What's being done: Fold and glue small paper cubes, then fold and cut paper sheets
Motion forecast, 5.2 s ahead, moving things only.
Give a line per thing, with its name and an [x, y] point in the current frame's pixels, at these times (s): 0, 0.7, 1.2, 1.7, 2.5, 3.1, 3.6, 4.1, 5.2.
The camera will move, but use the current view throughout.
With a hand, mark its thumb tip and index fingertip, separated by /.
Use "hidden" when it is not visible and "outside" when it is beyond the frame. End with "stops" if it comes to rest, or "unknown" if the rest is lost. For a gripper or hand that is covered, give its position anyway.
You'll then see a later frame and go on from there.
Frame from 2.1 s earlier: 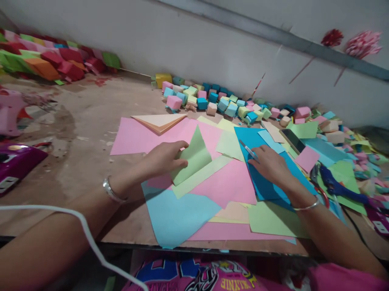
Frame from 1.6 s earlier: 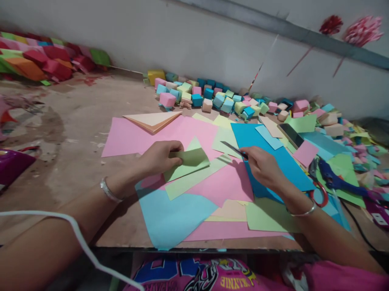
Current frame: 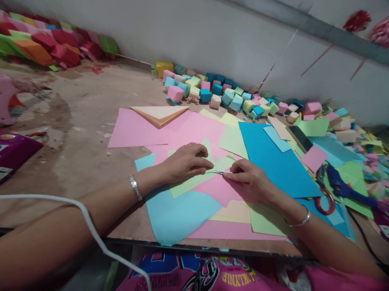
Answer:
silver craft knife: [222, 173] [217, 176] [208, 179] [195, 182] [169, 193] [211, 200] stops
green folded paper triangle: [206, 148] [206, 148] [206, 148] [206, 148] [206, 148] [206, 148] [206, 148] [216, 159] [145, 90]
green folded paper rectangle: [201, 171] [201, 171] [201, 171] [201, 171] [201, 171] [201, 171] [176, 167] [153, 212] [165, 212]
left hand: [207, 171]/[212, 169] [209, 169]/[212, 169] [208, 169]/[212, 170] [205, 167]/[210, 169] [203, 169]/[213, 170] [196, 159]/[203, 140] [191, 160]/[196, 133] [191, 192]/[194, 184] [192, 207]/[200, 192]
right hand: [231, 178]/[222, 178] [224, 182]/[216, 180] [213, 179]/[222, 184] [194, 182]/[207, 186] [172, 193]/[186, 195] unknown

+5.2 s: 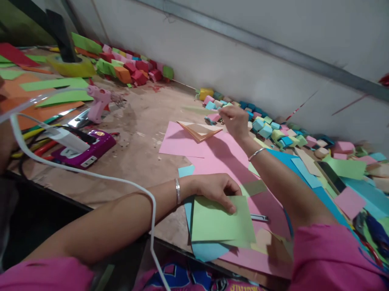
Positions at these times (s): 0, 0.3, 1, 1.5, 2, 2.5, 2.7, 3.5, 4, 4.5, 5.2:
green folded paper triangle: [201, 112] [196, 130] [210, 131] stops
green folded paper rectangle: [221, 220] [220, 220] [226, 215] [245, 191] [248, 207] [277, 162] [309, 167] hidden hidden [327, 181] [327, 181]
pale green paper strip: [254, 188] [254, 188] [254, 188] [254, 188] [254, 188] [292, 144] [334, 151] hidden hidden hidden hidden
dark blue paper sheet: [301, 179] [301, 179] [301, 179] [301, 179] [301, 179] [301, 179] [301, 179] [331, 184] [306, 152] [243, 182] [226, 175]
left hand: [236, 222]/[238, 209] [235, 223]/[238, 210] [244, 209]/[241, 204] [245, 172]/[241, 166] [234, 190]/[237, 180] [236, 166]/[236, 166] [239, 188]/[244, 177] [237, 192]/[244, 178] [238, 153]/[244, 157] [240, 166]/[234, 148] [223, 151]/[217, 140]
right hand: [220, 115]/[216, 116] [215, 133]/[208, 136] [233, 130]/[230, 127] [269, 184]/[269, 183] [255, 192]/[252, 178] [305, 174]/[311, 178] [335, 181]/[339, 179] [383, 211]/[371, 209] [308, 190]/[286, 189] [247, 231]/[248, 234] [269, 206]/[254, 194]

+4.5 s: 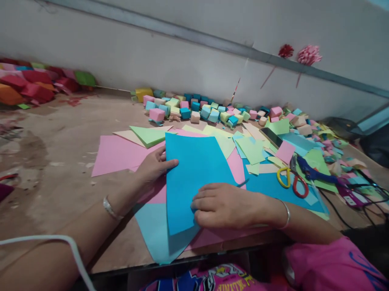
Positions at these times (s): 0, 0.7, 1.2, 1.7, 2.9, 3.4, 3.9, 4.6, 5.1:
dark blue paper sheet: [196, 174] [183, 173] [188, 171] [215, 157] [210, 160] [206, 163] [204, 165] [203, 167] [202, 169]
left hand: [183, 161]/[179, 145] [167, 152]/[159, 142] [169, 152]/[153, 136] [182, 166]/[183, 162] [189, 168]/[179, 177] [185, 171]/[179, 160] [183, 171]/[181, 166] [182, 170]/[180, 167] [179, 175]/[179, 169]
right hand: [199, 220]/[204, 221] [224, 185]/[210, 180] [232, 187]/[221, 187] [254, 165]/[257, 160] [235, 161]/[234, 148] [232, 171]/[228, 170] [231, 170]/[224, 169] [230, 165]/[224, 163] [229, 167]/[223, 165]

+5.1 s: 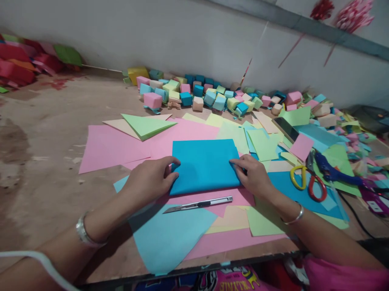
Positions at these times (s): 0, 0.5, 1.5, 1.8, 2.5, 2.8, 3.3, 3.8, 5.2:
left hand: [178, 172]/[178, 166] [193, 181]/[201, 170] [191, 186]/[201, 169] [191, 187]/[201, 169] [191, 185]/[202, 169] [191, 186]/[201, 168] [191, 184]/[201, 168] [240, 229]/[238, 190] [184, 198]/[184, 198]
right hand: [236, 165]/[228, 161] [235, 166]/[228, 163] [240, 172]/[230, 163] [226, 184]/[218, 178] [240, 195]/[236, 178] [217, 208]/[226, 190] [237, 196]/[237, 190] [240, 194]/[237, 192] [249, 195]/[241, 194]

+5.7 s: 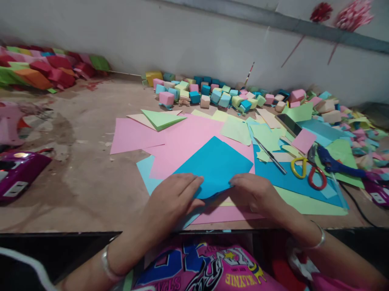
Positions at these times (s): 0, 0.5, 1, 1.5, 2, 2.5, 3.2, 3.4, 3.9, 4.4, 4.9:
dark blue paper sheet: [213, 167] [211, 169] [203, 150] [203, 155] [204, 155] [205, 154] [205, 154] [205, 154] [207, 151] [210, 149] [215, 149]
left hand: [204, 200]/[202, 182] [187, 198]/[186, 197] [173, 175]/[181, 178] [179, 186]/[182, 179] [181, 181]/[181, 190] [180, 174]/[178, 184] [180, 176]/[178, 185] [181, 177]/[179, 185] [195, 175]/[200, 178] [205, 165]/[208, 153] [204, 165]/[209, 153]
right hand: [238, 187]/[230, 189] [232, 179]/[237, 184] [233, 158]/[229, 160] [222, 163]/[226, 168] [220, 159]/[229, 167] [219, 158]/[228, 167] [218, 159]/[228, 167] [218, 159]/[227, 168] [217, 158]/[222, 160] [219, 156]/[221, 158] [234, 171]/[229, 167]

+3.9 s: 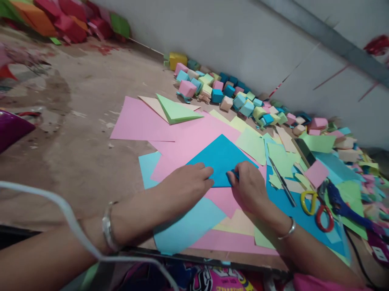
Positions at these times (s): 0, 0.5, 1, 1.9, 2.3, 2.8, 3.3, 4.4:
dark blue paper sheet: [221, 162] [225, 160] [231, 162] [237, 162] [233, 162] [219, 164] [225, 163] [227, 203]
left hand: [204, 186]/[207, 190] [216, 177]/[222, 163] [216, 177]/[222, 164] [236, 170]/[220, 164] [223, 180]/[219, 151] [171, 173]/[173, 139] [210, 182]/[207, 179] [175, 189]/[204, 190]
right hand: [230, 172]/[234, 175] [232, 170]/[233, 172] [246, 192]/[241, 185] [240, 189]/[240, 192] [242, 190]/[240, 193] [242, 191]/[242, 195] [252, 191]/[242, 186] [236, 216]/[222, 192]

